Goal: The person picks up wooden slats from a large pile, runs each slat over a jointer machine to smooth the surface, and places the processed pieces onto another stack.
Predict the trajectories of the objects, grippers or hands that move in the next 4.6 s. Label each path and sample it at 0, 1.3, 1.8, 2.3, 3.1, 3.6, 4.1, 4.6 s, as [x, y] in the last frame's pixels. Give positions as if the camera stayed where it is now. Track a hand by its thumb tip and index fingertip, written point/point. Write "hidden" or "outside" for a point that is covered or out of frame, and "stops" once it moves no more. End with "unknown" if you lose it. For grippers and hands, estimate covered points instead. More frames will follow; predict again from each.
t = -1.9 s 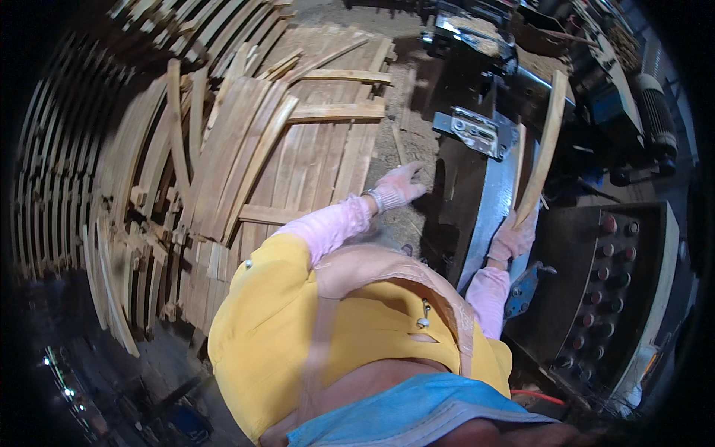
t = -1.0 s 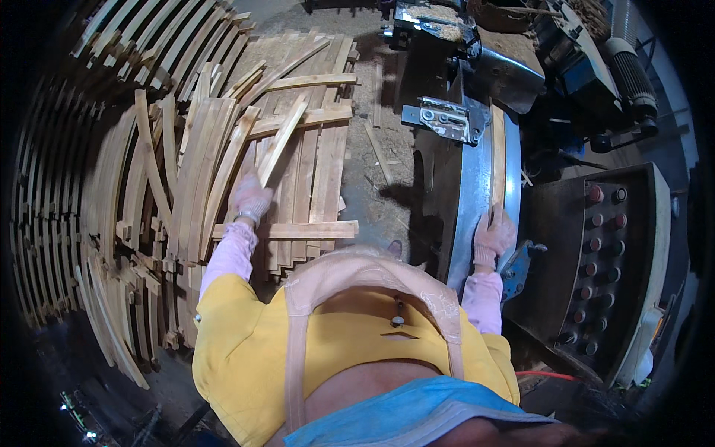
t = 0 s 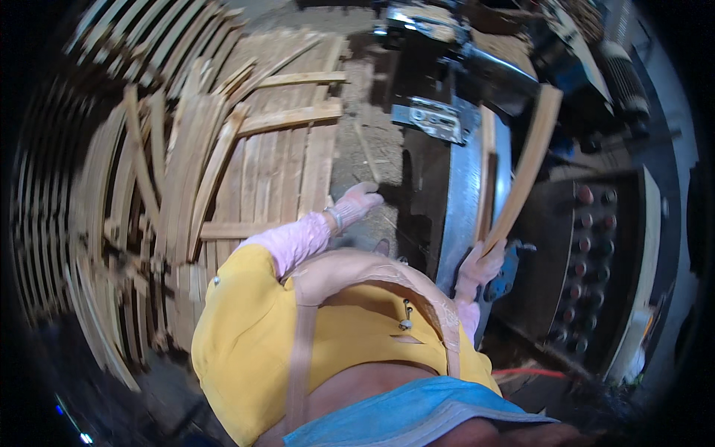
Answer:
pair of curved wooden slats: [525, 177] [483, 159] [483, 159] hidden hidden hidden hidden hidden
curved wooden slat: [214, 179] [308, 114] [471, 198] [485, 147] hidden hidden hidden hidden
curved wooden slat: hidden [204, 177] [204, 177] [245, 112] [487, 184] [484, 144] hidden hidden
curved wooden slat: hidden hidden hidden [197, 176] [206, 170] [276, 118] [485, 200] [485, 149]
curved wooden slat: hidden hidden hidden hidden [189, 170] [267, 118] [352, 135] [332, 124]
left hand: [380, 200]/[374, 188] [330, 106]/[322, 102] [222, 171]/[208, 154] [251, 139]/[243, 134] [204, 195]/[186, 194] [270, 126]/[290, 118] [370, 161]/[373, 159] [353, 139]/[357, 144]
right hand: [479, 244]/[502, 240] [445, 183]/[457, 169] [453, 277]/[475, 263] [469, 184]/[483, 176] [476, 248]/[486, 240] [406, 150]/[410, 142] [467, 260]/[479, 253] [419, 148]/[423, 138]

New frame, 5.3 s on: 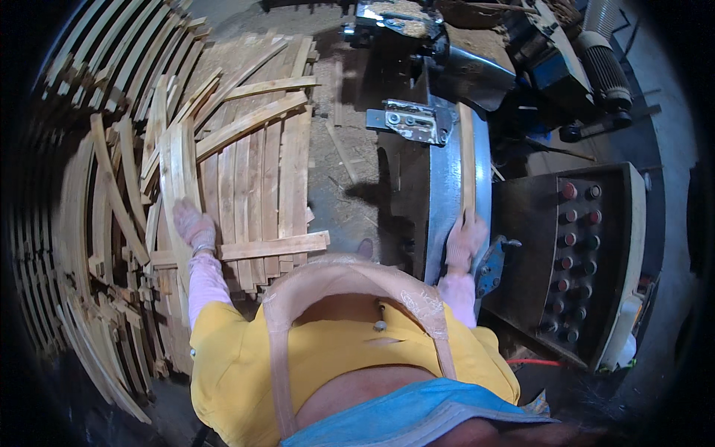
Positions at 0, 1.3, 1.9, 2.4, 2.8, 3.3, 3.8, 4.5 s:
curved wooden slat: [188, 196] [468, 130] hidden hidden hidden hidden hidden hidden
curved wooden slat: [177, 199] [201, 168] [473, 182] [466, 149] hidden hidden hidden hidden
curved wooden slat: [168, 201] [194, 169] [305, 145] [340, 116] [469, 183] [468, 134] hidden hidden
pair of curved wooden slats: [248, 126] [248, 126] [248, 126] [248, 126] [238, 126] [274, 74] [459, 185] [491, 111]
left hand: [205, 213]/[184, 197] [217, 189]/[199, 179] [312, 163]/[313, 147] [355, 133]/[357, 137] [250, 137]/[233, 116] [271, 109]/[259, 103] [368, 213]/[365, 200] [280, 244]/[284, 212]
right hand: [462, 216]/[467, 212] [459, 149]/[462, 146] [457, 241]/[471, 227] [376, 153]/[378, 139] [461, 257]/[475, 242] [459, 155]/[460, 153] [432, 272]/[460, 257] [466, 172]/[489, 167]

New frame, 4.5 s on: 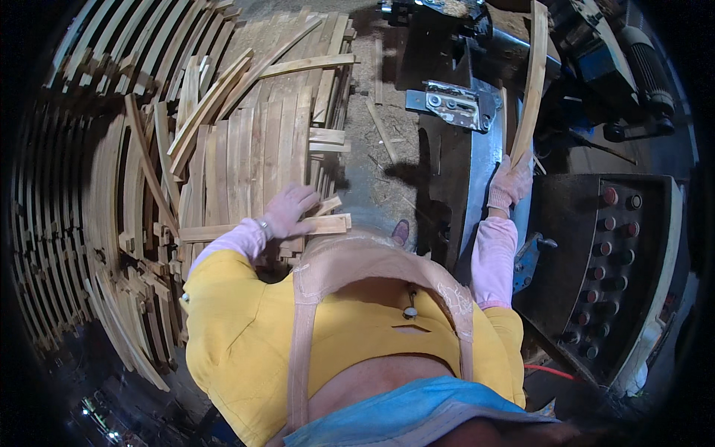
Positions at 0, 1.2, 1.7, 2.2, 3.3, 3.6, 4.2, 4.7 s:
pair of curved wooden slats: [531, 95] [512, 122] hidden hidden hidden hidden hidden hidden
pair of curved wooden slats: [268, 228] [423, 86] [513, 204] [543, 109] [507, 156] [507, 129] [509, 99] hidden
pair of curved wooden slats: hidden [301, 150] [301, 150] [301, 150] [305, 123] [344, 102] [498, 235] [526, 117]
left hand: [313, 227]/[318, 195] [423, 85]/[427, 82] [390, 188]/[391, 188] [390, 168]/[375, 152] [313, 163]/[292, 143] [354, 102]/[346, 91] [418, 193]/[412, 172] [391, 163]/[376, 147]
right hand: [505, 158]/[529, 153] [424, 190]/[449, 157] [470, 292]/[492, 283] [507, 159]/[529, 152] [489, 223]/[499, 215] [495, 167]/[500, 161] [465, 298]/[488, 290] [503, 185]/[516, 181]

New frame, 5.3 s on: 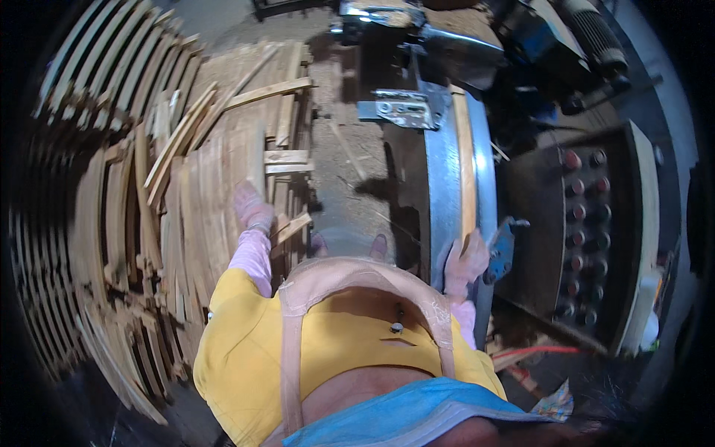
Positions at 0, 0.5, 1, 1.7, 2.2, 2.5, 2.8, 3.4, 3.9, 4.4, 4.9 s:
pair of curved wooden slats: [465, 168] [468, 132] [468, 132] hidden hidden hidden hidden hidden hidden hidden hidden
pair of curved wooden slats: [256, 184] [325, 109] [470, 219] [457, 167] [454, 142] [462, 129] [462, 129] hidden hidden hidden hidden
pair of curved wooden slats: [177, 140] [177, 140] [177, 140] [178, 136] [173, 125] [255, 80] [444, 163] [479, 113] [469, 214] [466, 133] [464, 105]
pair of curved wooden slats: hidden hidden hidden hidden hidden [237, 191] [237, 191] [237, 191] [239, 193] [286, 133] [469, 218]
left hand: [265, 203]/[247, 182] [345, 115]/[335, 109] [373, 204]/[366, 186] [180, 153]/[172, 150] [165, 173]/[158, 165] [289, 142]/[283, 133] [444, 244]/[452, 232] [368, 195]/[361, 181] [250, 210]/[238, 189] [301, 129]/[282, 116] [390, 191]/[384, 170]
right hand: [459, 240]/[477, 229] [424, 173]/[423, 158] [446, 292]/[470, 284] [459, 262]/[480, 252] [465, 194]/[482, 184] [394, 161]/[405, 145] [439, 257]/[458, 237] [464, 180]/[486, 172] [458, 286]/[476, 279] [451, 169]/[464, 160] [446, 294]/[471, 279]

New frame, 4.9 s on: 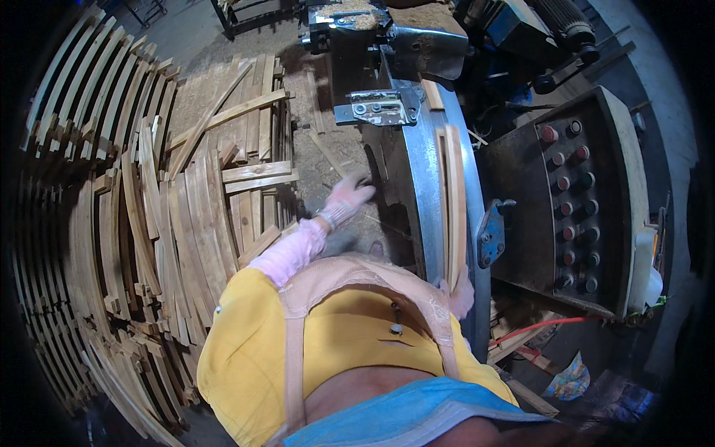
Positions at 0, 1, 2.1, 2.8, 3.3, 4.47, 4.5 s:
pair of curved wooden slats: [452, 203] [448, 205] [426, 87] hidden hidden hidden hidden
pair of curved wooden slats: [216, 212] [210, 221] [450, 215] [439, 159] [474, 146] hidden hidden
pair of curved wooden slats: hidden hidden [206, 236] [206, 220] hidden [459, 112] [453, 108]
left hand: [372, 189]/[364, 170] [226, 243]/[205, 228] [376, 200]/[369, 188] [240, 205]/[229, 206] [277, 187]/[271, 174] [337, 205]/[323, 190] [334, 203]/[318, 186]
right hand: [443, 282]/[465, 264] [447, 271]/[464, 259] [439, 273]/[458, 257] [448, 231]/[466, 218] [433, 189]/[439, 177] [450, 180]/[468, 168] [449, 172]/[465, 160]

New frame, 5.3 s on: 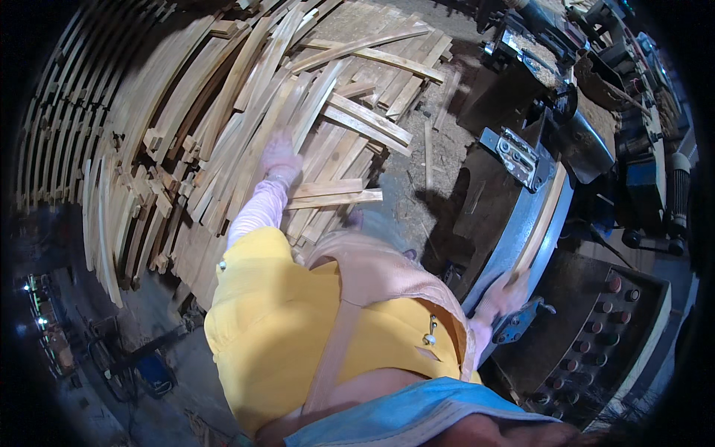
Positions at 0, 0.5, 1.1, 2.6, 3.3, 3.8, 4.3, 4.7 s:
pair of curved wooden slats: [541, 223] [553, 198] hidden hidden hidden hidden hidden hidden
pair of curved wooden slats: [304, 121] [471, 121] [566, 240] [557, 195] hidden hidden hidden hidden
pair of curved wooden slats: [257, 145] [257, 145] [257, 145] [474, 127] [578, 202] [527, 255] [595, 191] [568, 207]
curved wooden slat: hidden hidden hidden [264, 152] [264, 152] [269, 132] [279, 116] [361, 93]
left hand: [297, 154]/[285, 128] [480, 142]/[472, 133] [414, 227]/[413, 210] [481, 151]/[485, 156] [433, 198]/[429, 182] [260, 165]/[244, 143] [258, 158]/[245, 139] [318, 136]/[305, 107]
right hand: [509, 274]/[525, 272] [449, 224]/[483, 196] [470, 313]/[485, 308] [453, 218]/[487, 193] [531, 243]/[551, 248] [465, 329]/[486, 330] [539, 233]/[556, 237] [519, 254]/[532, 258]

